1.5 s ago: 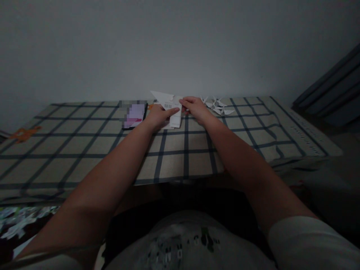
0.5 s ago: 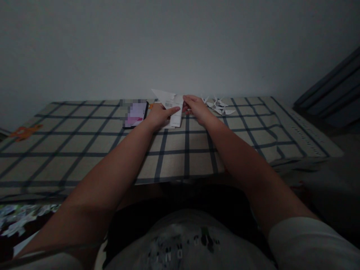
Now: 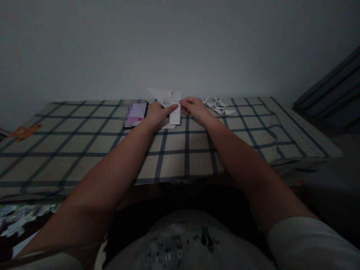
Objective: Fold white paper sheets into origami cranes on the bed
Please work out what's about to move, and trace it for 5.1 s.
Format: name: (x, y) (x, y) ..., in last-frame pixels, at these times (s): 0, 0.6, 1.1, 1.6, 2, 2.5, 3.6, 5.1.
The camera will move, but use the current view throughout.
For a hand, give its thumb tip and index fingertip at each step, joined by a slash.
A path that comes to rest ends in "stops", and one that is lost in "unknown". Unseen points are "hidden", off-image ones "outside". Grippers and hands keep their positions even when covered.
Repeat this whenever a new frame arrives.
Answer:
folded white printed paper sheet: (170, 102) (168, 100) (167, 98) (165, 95) (165, 96) (165, 95) (160, 93) (169, 99)
left hand: (178, 106)/(175, 106) (177, 104)/(174, 105) (176, 103)/(173, 104) (175, 102)/(172, 104) (176, 103)/(173, 105) (175, 102)/(172, 104) (171, 98)/(167, 100) (177, 107)/(176, 106)
right hand: (178, 101)/(180, 106) (177, 103)/(179, 108) (178, 105)/(179, 109) (177, 106)/(178, 111) (177, 105)/(178, 110) (177, 108)/(179, 113) (176, 111)/(178, 117) (179, 106)/(180, 109)

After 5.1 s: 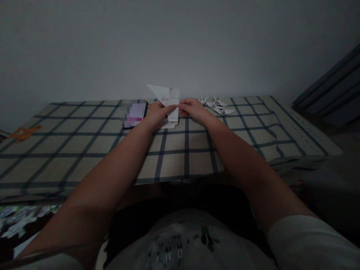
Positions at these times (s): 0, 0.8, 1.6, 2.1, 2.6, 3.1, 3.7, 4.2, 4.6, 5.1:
right hand: (178, 106)/(179, 109) (178, 104)/(179, 106) (181, 100)/(181, 103) (177, 106)/(178, 108) (179, 108)/(180, 109) (189, 97)/(188, 98) (177, 104)/(179, 109) (179, 103)/(181, 107) (180, 100)/(181, 105) (180, 102)/(179, 102)

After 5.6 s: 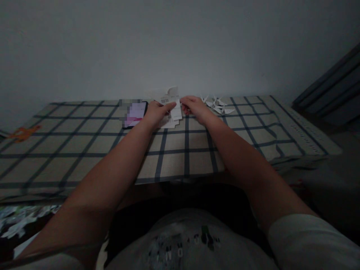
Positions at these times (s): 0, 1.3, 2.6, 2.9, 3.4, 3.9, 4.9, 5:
folded white printed paper sheet: (168, 99) (167, 97) (163, 94) (162, 94) (161, 92) (160, 92) (166, 106) (167, 120)
left hand: (176, 104)/(173, 106) (174, 102)/(168, 108) (170, 97)/(165, 103) (170, 98)/(165, 103) (168, 96)/(164, 101) (167, 95)/(163, 102) (172, 103)/(174, 101) (175, 106)/(177, 103)
right hand: (180, 100)/(181, 105) (180, 107)/(177, 106) (178, 107)/(181, 113) (178, 108)/(180, 112) (176, 107)/(181, 114) (177, 110)/(178, 113) (182, 102)/(183, 102) (182, 103)/(182, 103)

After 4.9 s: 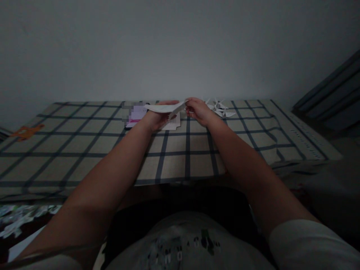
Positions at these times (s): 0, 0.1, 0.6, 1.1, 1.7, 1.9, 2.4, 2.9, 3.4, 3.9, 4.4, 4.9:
folded white printed paper sheet: (168, 108) (168, 121) (181, 143) (178, 144) (176, 112) (175, 115) (177, 117) (178, 121) (179, 124) stops
left hand: (174, 105)/(176, 103) (177, 108)/(179, 105) (185, 124)/(186, 117) (191, 151)/(195, 142) (184, 95)/(182, 100) (183, 97)/(181, 101) (182, 104)/(182, 105) (181, 106)/(179, 107) stops
right hand: (184, 104)/(185, 105) (184, 105)/(184, 105) (184, 107)/(182, 106) (186, 105)/(185, 103) (186, 93)/(182, 98) (184, 96)/(181, 98) (181, 99)/(182, 102) (182, 105)/(181, 104) (181, 105)/(181, 106) stops

